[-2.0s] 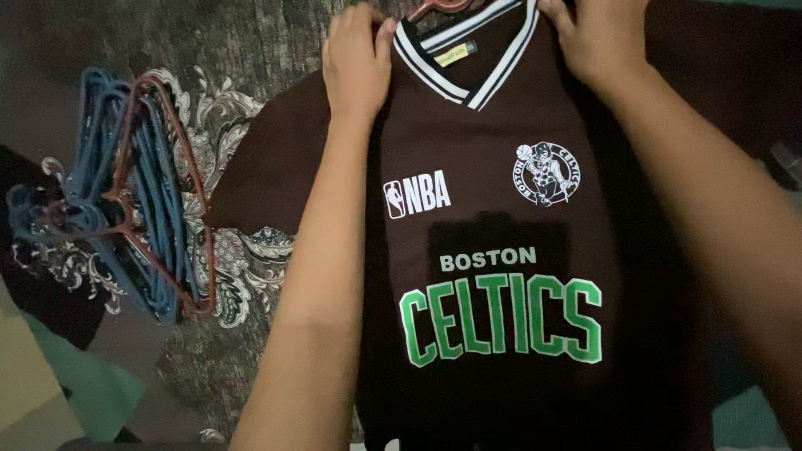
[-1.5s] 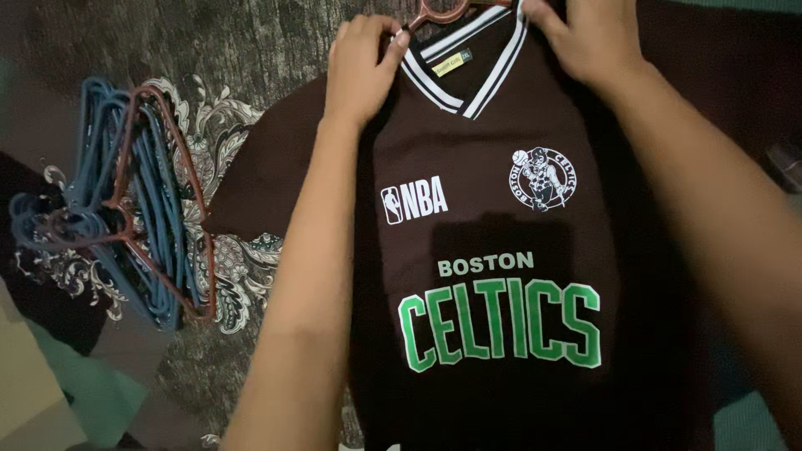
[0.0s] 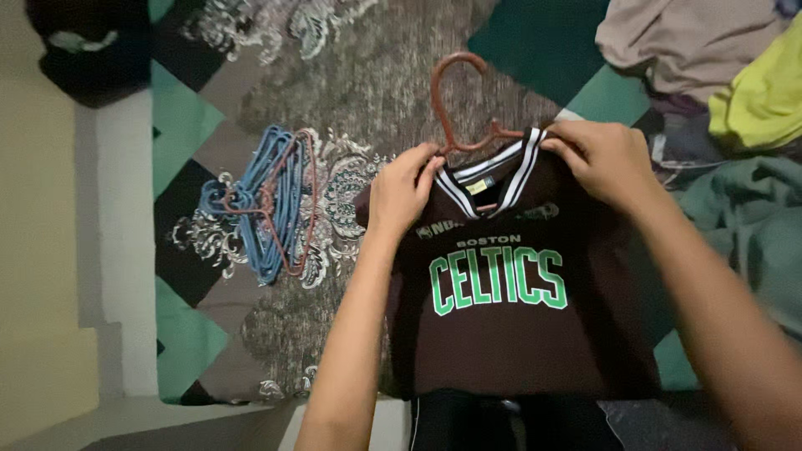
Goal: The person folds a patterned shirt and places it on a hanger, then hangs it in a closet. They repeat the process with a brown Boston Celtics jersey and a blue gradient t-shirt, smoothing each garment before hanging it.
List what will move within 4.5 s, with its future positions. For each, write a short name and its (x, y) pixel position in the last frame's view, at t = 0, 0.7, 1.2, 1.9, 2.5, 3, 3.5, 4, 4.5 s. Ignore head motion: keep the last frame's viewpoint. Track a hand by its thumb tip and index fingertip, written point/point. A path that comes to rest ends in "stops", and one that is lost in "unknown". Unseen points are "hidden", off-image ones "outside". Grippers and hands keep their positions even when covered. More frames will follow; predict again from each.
brown Boston Celtics jersey: (501, 269) (520, 240) (626, 155) (560, 212) outside outside (327, 403) (299, 402) (297, 408)
reddish-brown plastic hanger: (469, 140) (445, 67) outside (319, 33) outside outside outside outside outside
left hand: (439, 160)/(435, 149) (409, 95)/(397, 87) (427, 6)/(401, 7) (311, 118)/(279, 119) outside outside outside outside unknown
right hand: (545, 145)/(549, 133) (544, 51)/(550, 36) outside outside (129, 292)/(127, 248) (41, 328)/(28, 282) outside outside outside

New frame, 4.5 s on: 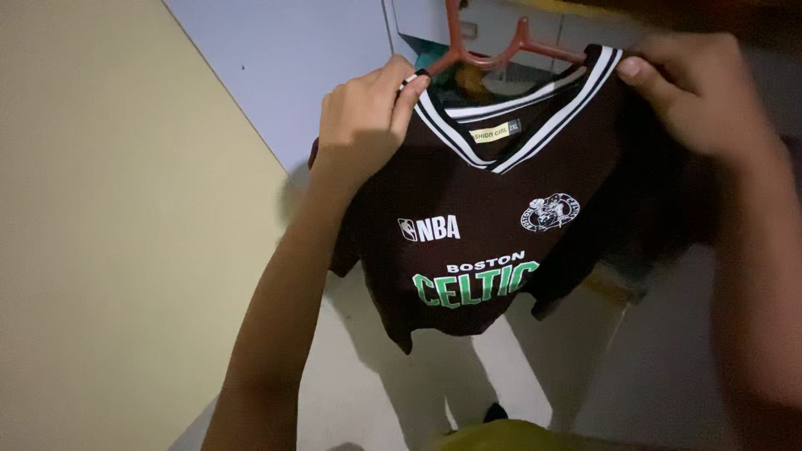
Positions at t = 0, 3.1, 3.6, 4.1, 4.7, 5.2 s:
brown Boston Celtics jersey: (489, 238) hidden hidden (482, 200) (510, 127) (535, 96)

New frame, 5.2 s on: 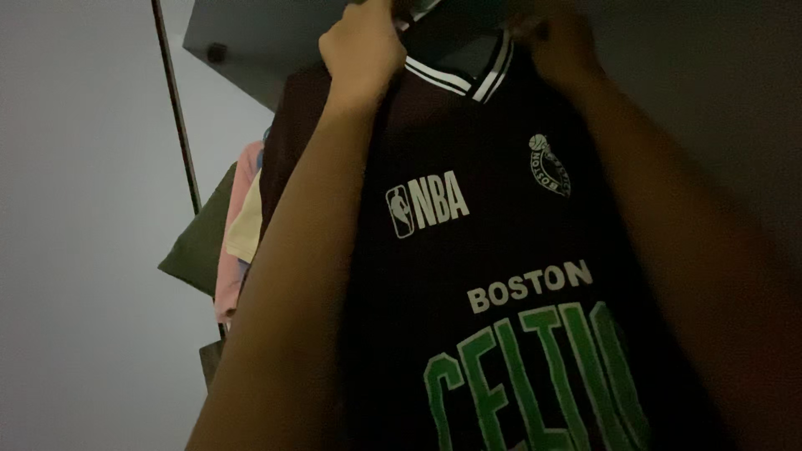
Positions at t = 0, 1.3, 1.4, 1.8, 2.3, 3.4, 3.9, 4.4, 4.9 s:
brown Boston Celtics jersey: (508, 276) (522, 336) (521, 359) (539, 408) (525, 406) stops
left hand: (388, 31)/(384, 10) (396, 85)/(398, 92) (396, 109)/(398, 117) (403, 175)/(404, 183) (435, 205)/(423, 187) (449, 279)/(430, 235) (437, 249)/(416, 209) (429, 227)/(405, 194) (440, 214)/(415, 184)
right hand: (525, 34)/(522, 26) (547, 118)/(537, 103) (547, 131)/(540, 115) (535, 182)/(541, 164) (489, 213)/(494, 189) (493, 265)/(497, 218) (485, 247)/(490, 196) (475, 229)/(477, 181) (478, 216)/(483, 166)

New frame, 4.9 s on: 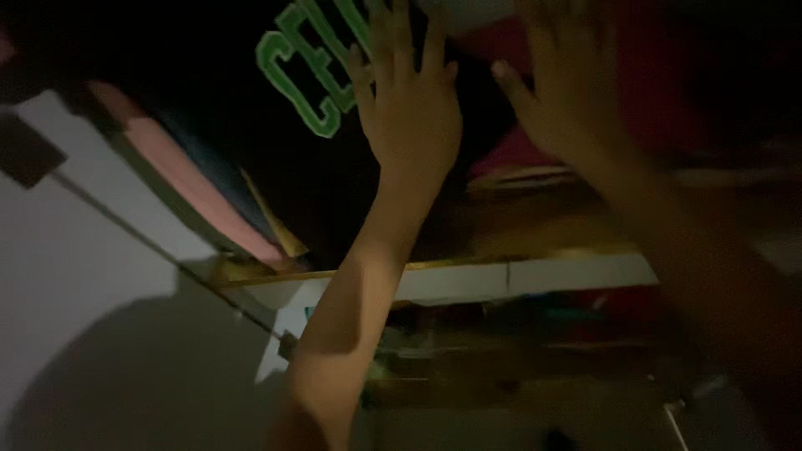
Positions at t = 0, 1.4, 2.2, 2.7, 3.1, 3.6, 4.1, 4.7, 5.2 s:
left hand: (448, 61)/(433, 5) (569, 206)/(592, 149) outside unknown
right hand: (497, 68)/outside (564, 229)/(642, 193) outside unknown

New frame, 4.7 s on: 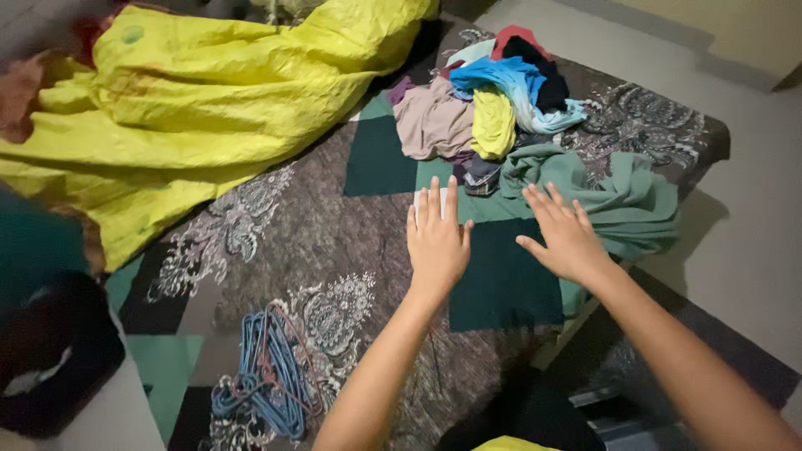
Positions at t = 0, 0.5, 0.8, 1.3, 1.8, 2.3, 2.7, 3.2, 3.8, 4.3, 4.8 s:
blue gradient t-shirt: (511, 88) (511, 88) (511, 88) (511, 88) (482, 121) (503, 134) (491, 150) (492, 173) (457, 171) (439, 156) (402, 206)
left hand: (469, 223)/(451, 178) (476, 189)/(454, 152) (490, 169)/(470, 139) (493, 159)/(469, 155) (458, 140)/(455, 146) (499, 177)/(486, 172) (521, 212)/(502, 184) (473, 229)/(485, 249) (433, 234)/(412, 205) (447, 253)/(429, 255) (397, 208)/(397, 202)
right hand: (519, 242)/(527, 190) (524, 207)/(529, 160) (524, 184)/(527, 138) (522, 181)/(520, 143) (521, 184)/(522, 152) (524, 161)/(517, 170) (512, 161)/(495, 181) (497, 183)/(483, 190) (486, 157)/(468, 165) (446, 125)/(433, 130) (393, 176)/(382, 175)

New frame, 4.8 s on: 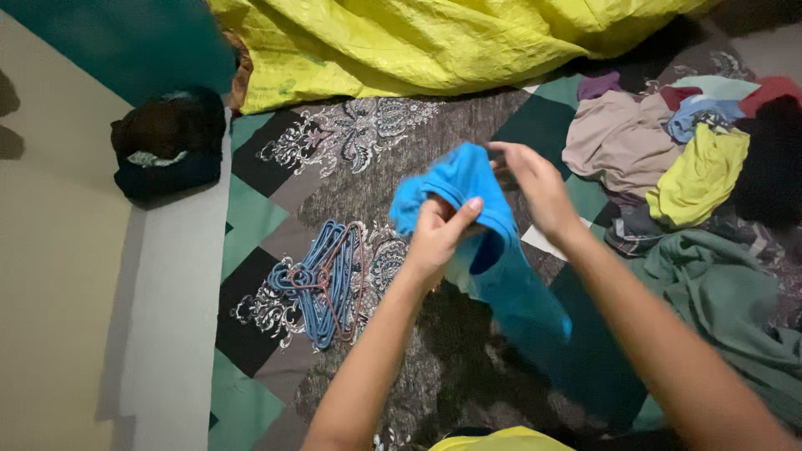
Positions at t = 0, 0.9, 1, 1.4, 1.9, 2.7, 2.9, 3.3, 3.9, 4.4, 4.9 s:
blue gradient t-shirt: (482, 232) (479, 245) (480, 243) (487, 240) (480, 201) (523, 127) (540, 106) (563, 57) (535, 161) (527, 190) (558, 198)
left hand: (478, 202)/(483, 192) (398, 184)/(370, 160) (395, 186)/(371, 157) (374, 195)/(377, 166) (366, 189)/(369, 160) (372, 203)/(378, 179) (375, 205)/(380, 185) (376, 209)/(373, 206) (365, 195)/(369, 172) (348, 177)/(356, 149) (335, 163)/(343, 141)
right hand: (497, 167)/(487, 155) (512, 181)/(521, 186) (514, 176)/(530, 181) (548, 186)/(561, 159) (606, 149)/(591, 130) (625, 142)/(610, 129) (634, 141)/(617, 127) (655, 130)/(641, 128) (687, 100)/(665, 99) unknown

